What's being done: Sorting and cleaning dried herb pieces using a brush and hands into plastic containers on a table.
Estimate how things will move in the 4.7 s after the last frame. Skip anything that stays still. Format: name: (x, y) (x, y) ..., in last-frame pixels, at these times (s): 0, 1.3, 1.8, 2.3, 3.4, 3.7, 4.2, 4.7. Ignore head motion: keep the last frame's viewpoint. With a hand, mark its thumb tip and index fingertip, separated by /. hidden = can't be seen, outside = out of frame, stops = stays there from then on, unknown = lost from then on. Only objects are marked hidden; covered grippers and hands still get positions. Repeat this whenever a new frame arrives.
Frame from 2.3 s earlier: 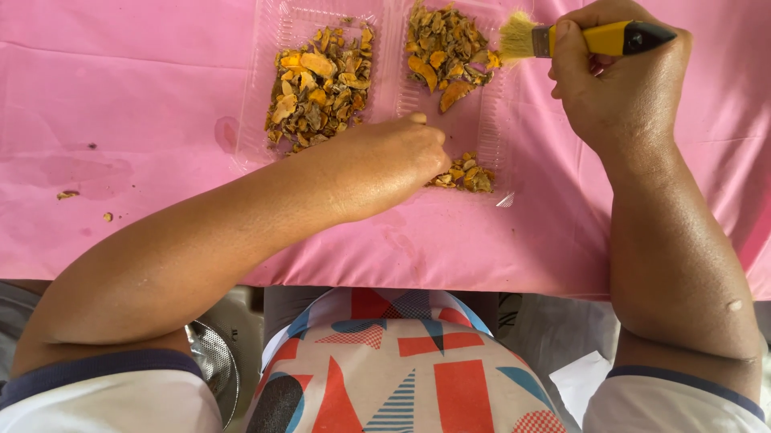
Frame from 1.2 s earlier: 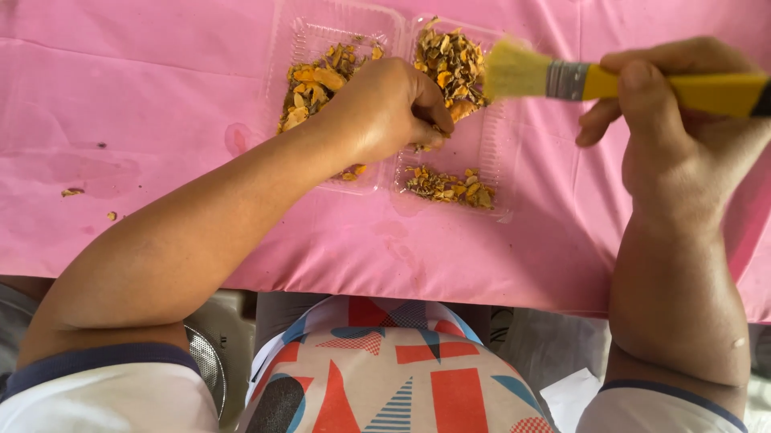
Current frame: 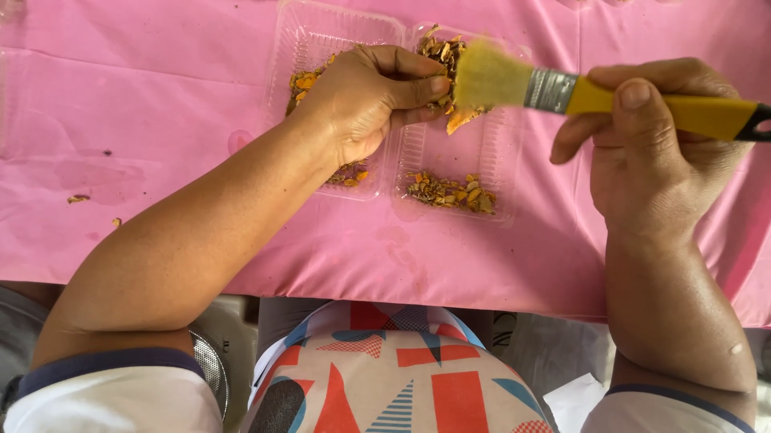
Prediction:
yellow-handled paintbrush: (614, 102) (630, 95) (619, 85) (656, 54) (606, 75) (604, 76) (620, 73) (644, 85)
pinch of dried herb pieces: (448, 93) (458, 97) (452, 73) hidden hidden hidden hidden hidden
pinch of dried herb pieces: hidden hidden hidden hidden hidden hidden (474, 172) (465, 127)
left hand: (444, 84)/(443, 73) (457, 103)/(459, 83) (453, 80)/(449, 65) (459, 57)/(472, 60) (447, 197)/(455, 217) (447, 204)/(455, 204) (451, 173)/(447, 178) (460, 137)/(471, 125)
right hand: (614, 93)/(598, 90) (629, 81)/(612, 87) (606, 64)/(601, 77) (661, 30)/(655, 42) (583, 59)/(563, 84) (580, 61)/(569, 71) (592, 54)/(585, 61) (647, 67)/(627, 69)

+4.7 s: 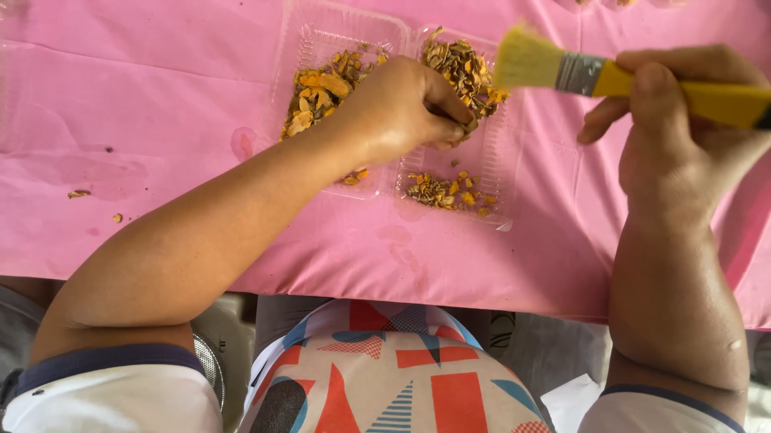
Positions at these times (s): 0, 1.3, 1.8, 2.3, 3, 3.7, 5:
yellow-handled paintbrush: (644, 87) (633, 104) (589, 132) (655, 71) (645, 66) (633, 72) (614, 167)
pinch of dried herb pieces: (466, 127) hidden hidden hidden (498, 51) hidden hidden
left hand: (461, 137)/(472, 125) (403, 121)/(433, 125) (441, 150)/(443, 116) (461, 73)/(464, 83) (452, 139)/(475, 115) (412, 183)/(420, 205) (448, 140)/(451, 128)
right hand: (647, 69)/(628, 72) (613, 84)/(599, 88) (567, 112)/(558, 115) (641, 45)/(622, 61) (630, 38)/(611, 80) (613, 41)/(602, 89) (576, 147)/(558, 144)

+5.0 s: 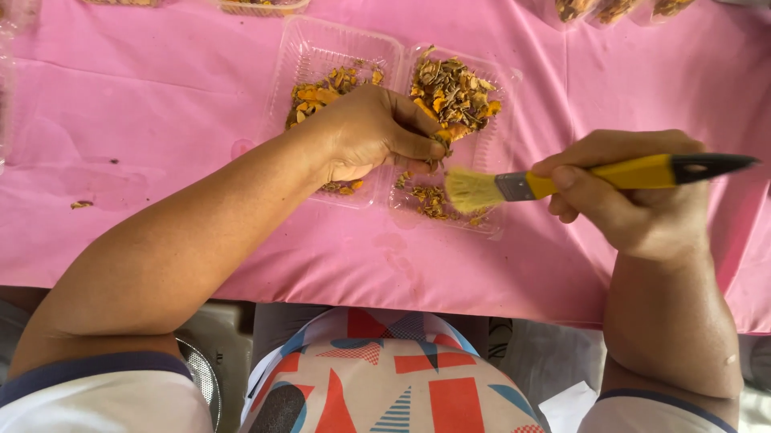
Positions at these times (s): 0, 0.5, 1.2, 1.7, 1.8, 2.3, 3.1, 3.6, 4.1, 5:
yellow-handled paintbrush: (599, 178) (642, 85) (621, 89) (617, 92) (612, 93) (610, 93) (634, 79) (661, 61) (651, 68) (611, 99)
pinch of dried herb pieces: (440, 144) (453, 90) hidden hidden hidden hidden hidden hidden hidden hidden
left hand: (441, 153)/(444, 140) (456, 106)/(454, 95) (426, 71)/(441, 69) (449, 134)/(439, 141) (445, 153)/(437, 160) (424, 195)/(430, 192) (467, 58)/(454, 57) (526, 87)/(529, 86) (451, 148)/(451, 160) (405, 199)/(421, 211)
right hand: (562, 159)/(545, 156) (636, 66)/(622, 75) (591, 70)/(585, 80) (591, 77)/(578, 91) (586, 78)/(573, 91) (585, 78)/(568, 92) (618, 52)/(607, 69) (675, 44)/(636, 96) (643, 61)/(620, 103) (588, 88)/(574, 103)

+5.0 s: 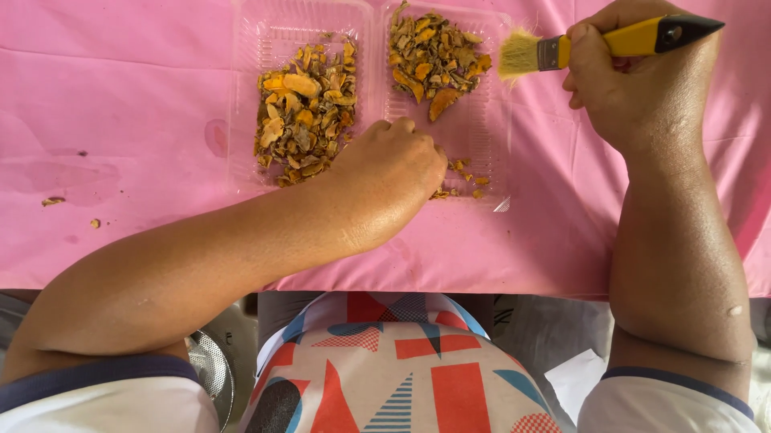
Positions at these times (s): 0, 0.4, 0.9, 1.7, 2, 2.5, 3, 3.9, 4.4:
yellow-handled paintbrush: (611, 43) (604, 47) (602, 50) (602, 49) (601, 44) (597, 48) (593, 49) (619, 108) (626, 56)
pinch of dried herb pieces: hidden hidden hidden hidden hidden hidden hidden (427, 124) (441, 43)
left hand: (390, 179)/(409, 190) (411, 184)/(428, 194) (437, 183)/(455, 187) (448, 185)/(441, 199) (428, 191)/(468, 205) (405, 171)/(438, 200) (403, 178)/(399, 200) (424, 126)/(432, 107) (442, 48)/(448, 40)
right hand: (584, 33)/(569, 53) (580, 32)/(564, 64) (579, 34)/(569, 55) (580, 31)/(571, 67) (579, 29)/(565, 59) (575, 32)/(560, 59) (573, 33)/(564, 51) (581, 97)/(564, 97) (591, 38)/(582, 56)

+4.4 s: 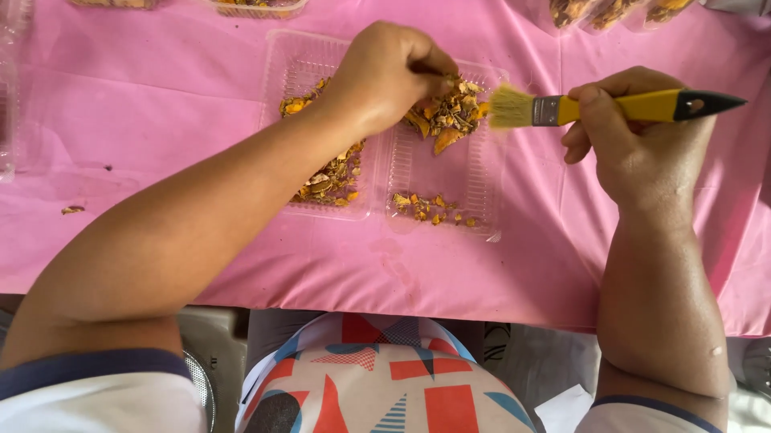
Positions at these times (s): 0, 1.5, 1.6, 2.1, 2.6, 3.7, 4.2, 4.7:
yellow-handled paintbrush: (614, 108) (552, 140) (529, 140) (520, 152) (519, 152) (510, 154) stops
left hand: (453, 87)/(459, 81) (420, 143)/(415, 149) (395, 166)/(396, 178) (417, 210)/(446, 210) (453, 222)/(481, 232) (382, 194)/(385, 210) (380, 193)/(378, 209) (383, 189)/(377, 205)
right hand: (584, 91)/(576, 105) (520, 132)/(513, 127) (503, 134)/(500, 128) (496, 144)/(488, 144) stops

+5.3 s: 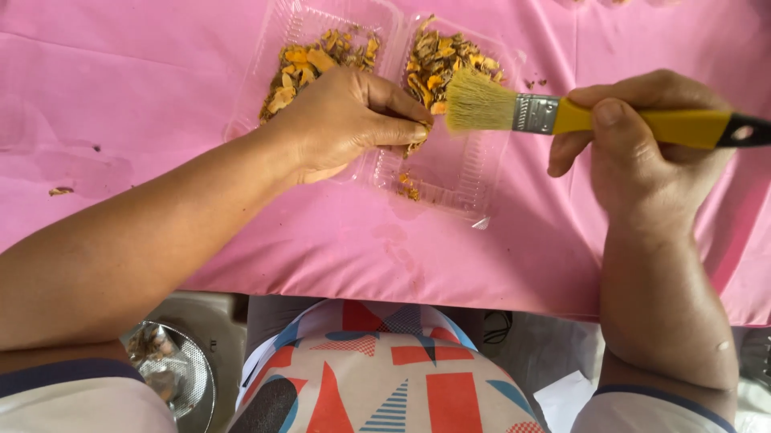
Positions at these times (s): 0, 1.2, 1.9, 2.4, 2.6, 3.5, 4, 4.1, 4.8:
yellow-handled paintbrush: (608, 119) (643, 66) (613, 72) (610, 74) (610, 71) (617, 85) (627, 70) (626, 75) (605, 95)
clear plastic clamshell container of dried herbs: (384, 108) (384, 108) (384, 108) (381, 113) (376, 118) (376, 124) (376, 124) (376, 124) (418, 173)
pinch of dried herb pieces: (407, 184) (407, 184) hidden hidden hidden (471, 71) hidden hidden hidden
left hand: (424, 137)/(432, 124) (454, 64)/(465, 51) (398, 192)/(382, 206) (381, 192)/(383, 208) (382, 187)/(381, 212) (473, 70)/(472, 67) (433, 81)/(463, 85) (423, 67)/(450, 68) (336, 84)/(371, 77)
right hand: (595, 101)/(576, 98) (637, 41)/(625, 56) (609, 47)/(593, 56) (600, 53)/(582, 58) (597, 49)/(580, 59) (600, 60)/(587, 67) (624, 44)/(609, 58) (621, 49)/(607, 63) (585, 87)/(574, 101)

